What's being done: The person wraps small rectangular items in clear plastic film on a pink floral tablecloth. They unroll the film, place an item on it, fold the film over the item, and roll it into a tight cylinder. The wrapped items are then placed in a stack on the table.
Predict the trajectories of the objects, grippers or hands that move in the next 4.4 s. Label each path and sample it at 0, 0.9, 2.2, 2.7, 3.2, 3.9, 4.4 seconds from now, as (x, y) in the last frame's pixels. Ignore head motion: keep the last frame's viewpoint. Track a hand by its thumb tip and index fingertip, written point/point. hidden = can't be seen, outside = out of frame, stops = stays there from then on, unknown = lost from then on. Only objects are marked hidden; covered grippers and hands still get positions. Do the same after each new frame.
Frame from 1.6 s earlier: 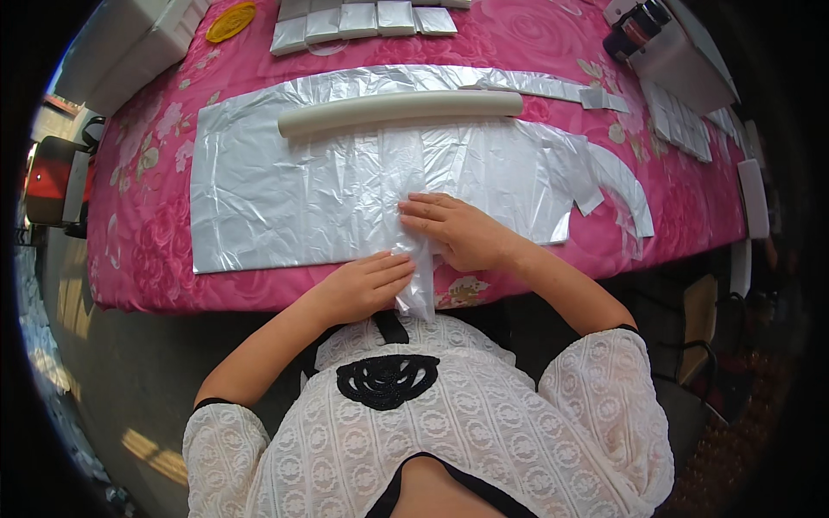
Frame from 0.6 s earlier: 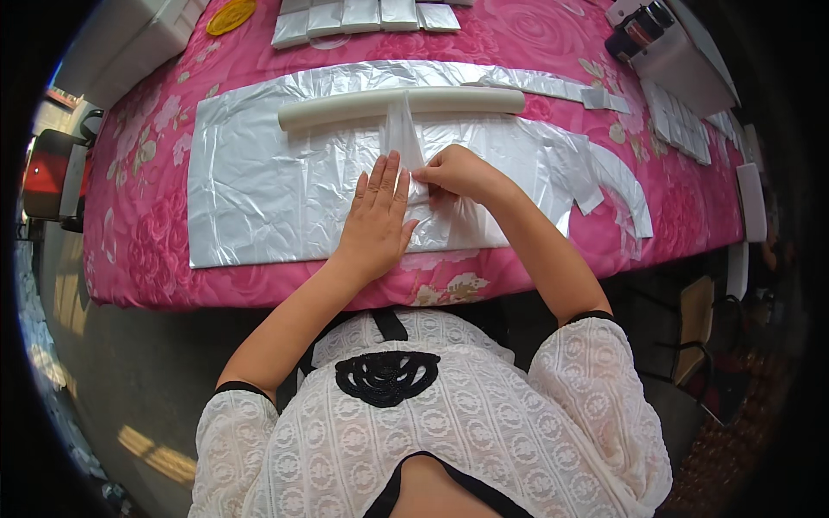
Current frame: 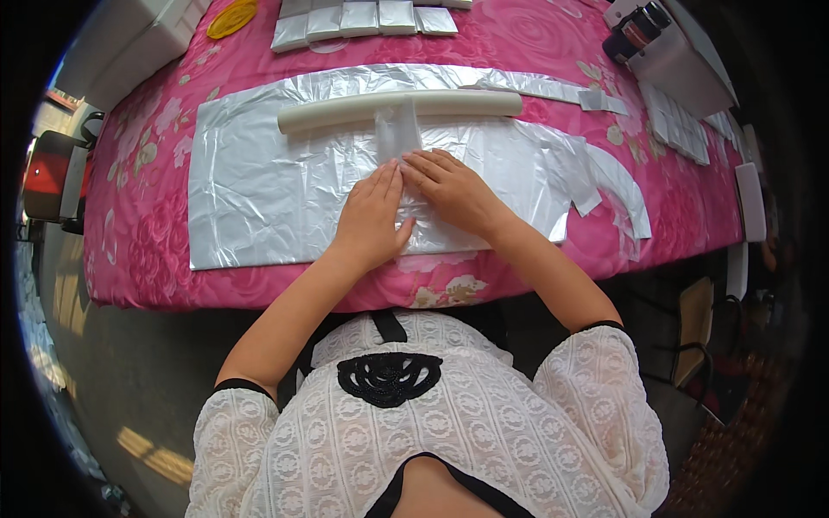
folded translucent plastic apron: (402, 168) (406, 212) (407, 188) (406, 185) (423, 98) (441, 19) (434, 17)
left hand: (405, 216)/(398, 168) (380, 248)/(401, 221) (432, 214)/(399, 149) (412, 213)/(373, 150) (313, 309)/(326, 311) (325, 283)/(313, 247) (326, 285)/(312, 249)
right hand: (427, 188)/(409, 162) (435, 226)/(419, 220) (407, 180)/(427, 194) (422, 187)/(431, 169) (295, 281)/(291, 242) (448, 24)/(450, 25) (423, 43)/(440, 32)

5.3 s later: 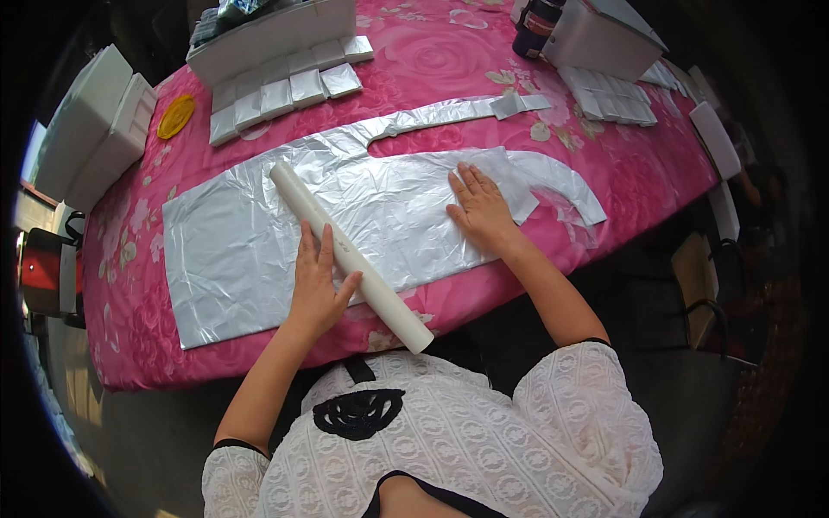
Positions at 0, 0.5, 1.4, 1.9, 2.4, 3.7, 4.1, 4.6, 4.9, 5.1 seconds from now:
white plastic tube roller: (345, 255) (370, 248) (358, 244) (367, 242) (367, 243) (367, 234) (367, 234) (367, 234) (365, 243) (373, 242)
thin translucent plastic apron: (356, 227) (391, 219) (338, 253) (331, 240) (307, 235) (312, 228) (303, 222) (269, 227) (257, 243) (257, 243)
left hand: (354, 275)/(326, 225) (379, 265)/(375, 214) (319, 264)/(308, 253) (263, 254)/(270, 262) (193, 259)/(191, 245) (361, 251)/(353, 213) (364, 252)/(354, 212) (370, 249)/(361, 209) (380, 253)/(363, 211) (372, 254)/(356, 212)
right hand: (450, 206)/(454, 174) (556, 192)/(563, 187) (384, 339)/(387, 308) (389, 328)/(406, 311) (394, 328)/(413, 315) (483, 92)/(468, 86) (491, 37)/(475, 30) (157, 339)/(160, 288) (365, 257)/(345, 216) (404, 269)/(382, 228)

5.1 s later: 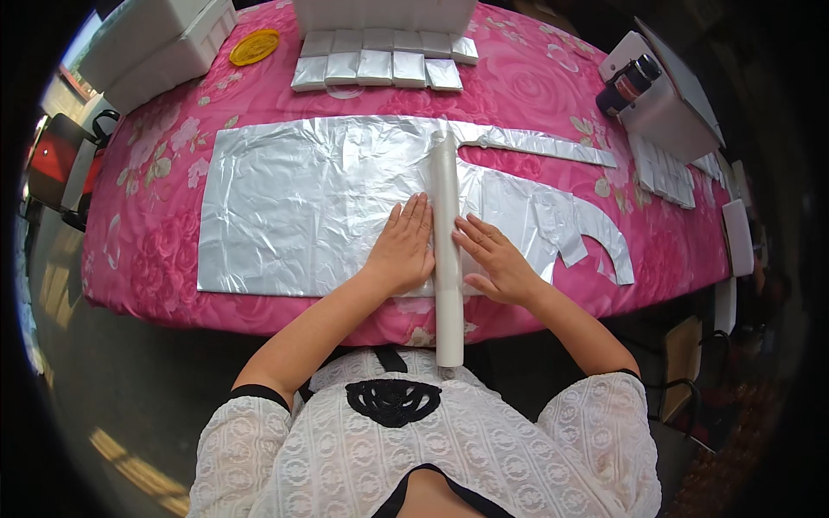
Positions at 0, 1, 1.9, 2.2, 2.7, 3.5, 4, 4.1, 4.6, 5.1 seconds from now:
white plastic tube roller: (447, 242) (243, 234) (321, 188) (377, 195) (391, 227) (361, 287) (356, 295) (356, 297) (323, 338) (402, 242)
thin translucent plastic apron: (324, 205) (245, 197) (336, 117) (394, 137) (403, 175) (384, 255) (374, 268) (374, 270) (458, 212) (406, 207)
left hand: (429, 250)/(427, 206) (248, 332)/(223, 305) (343, 301)/(347, 282) (379, 309)/(370, 287) (384, 320)/(393, 304) (333, 326)/(342, 344) (334, 350)/(336, 352) (336, 355)/(336, 354) (290, 394)/(294, 374) (390, 288)/(401, 254)
right hand: (463, 275)/(455, 230) (226, 259)/(213, 234) (300, 140)/(312, 129) (360, 156)/(367, 140) (372, 198)/(374, 182) (437, 166)/(438, 163) (412, 197)/(415, 206) (410, 200)/(413, 209) (524, 146)/(524, 151) (435, 144)/(437, 149)

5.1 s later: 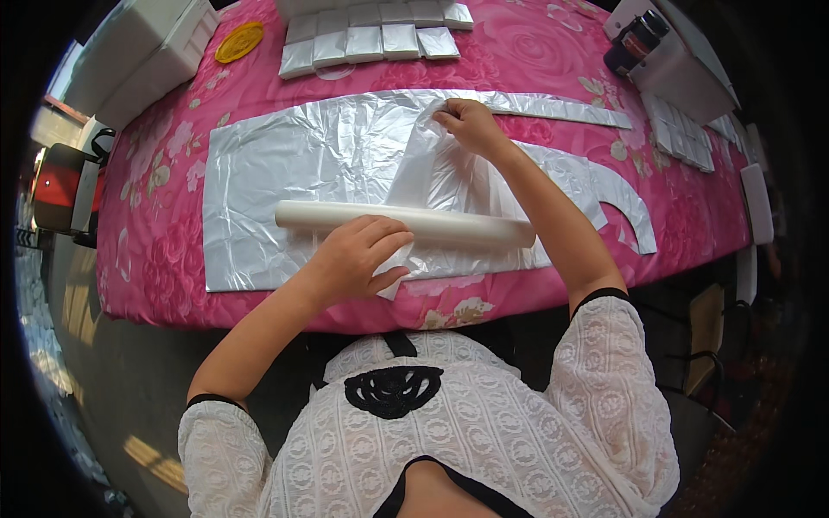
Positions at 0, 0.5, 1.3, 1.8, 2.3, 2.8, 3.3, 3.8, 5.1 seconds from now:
white plastic tube roller: (405, 224) (407, 197) (419, 223) (399, 131) stops
thin translucent plastic apron: (412, 184) (408, 211) (412, 206) (412, 217) (414, 244) (411, 180) (414, 192) (420, 251) (410, 197)
left hand: (399, 272)/(406, 236) (422, 318)/(416, 250) (425, 331)/(437, 271) (402, 328)/(427, 289) (395, 286)/(414, 247) (393, 200)/(383, 173) (422, 260)/(405, 202) (396, 261)/(409, 242) (417, 242)/(408, 195)
right hand: (435, 116)/(438, 121) (433, 181)/(427, 155) (462, 225)/(440, 198) (439, 149)/(419, 118) (434, 251)/(412, 233) (422, 192)/(431, 204) (430, 213)/(437, 202) (439, 259)/(420, 242) (427, 225)/(416, 180)

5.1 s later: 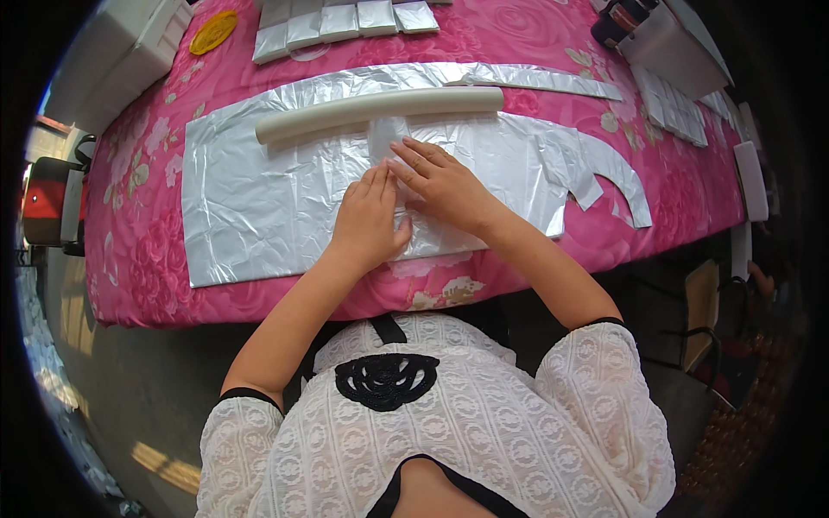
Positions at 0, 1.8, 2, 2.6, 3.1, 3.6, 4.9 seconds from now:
thin translucent plastic apron: (392, 175) (409, 196) (408, 197) (407, 206) (405, 256) (413, 238) (407, 233)
left hand: (402, 221)/(391, 172) (404, 200)/(411, 150) (403, 194)/(408, 146) (391, 209)/(386, 149) (396, 283)/(397, 218) (388, 288)/(409, 244) (311, 320)/(307, 289)
right hand: (412, 203)/(398, 156) (411, 273)/(390, 235) (408, 286)/(386, 240) (420, 223)/(414, 189) (424, 277)/(408, 249) (482, 223)/(485, 190) (604, 229)/(618, 209)

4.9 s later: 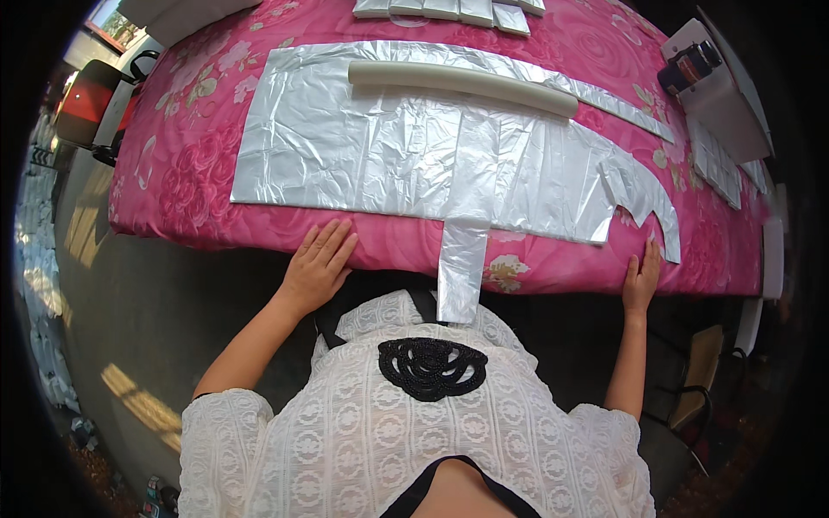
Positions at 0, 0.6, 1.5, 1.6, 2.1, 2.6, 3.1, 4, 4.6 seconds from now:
white plastic tube roller: (469, 82) (469, 82) (469, 82) (469, 82) (469, 82) (467, 82) (560, 11) (455, 168) (424, 74)
thin translucent plastic apron: (469, 201) (469, 201) (469, 201) (469, 201) (469, 201) (476, 200) outside (436, 141) (425, 154)
left hand: (344, 269)/(351, 234) (253, 200)/(224, 174) (229, 202)/(209, 179) (229, 203)/(209, 180) (402, 280)/(425, 239) (461, 276)/(492, 263) outside (423, 231)/(456, 222) (418, 257)/(455, 243)
right hand: (637, 256)/(653, 240) (682, 289)/(671, 290) (672, 265)/(684, 258) (681, 290)/(683, 299) (592, 265)/(595, 230) (506, 110)/(505, 74) (599, 96)/(611, 81) (516, 181)/(501, 145) (474, 85)/(459, 58)

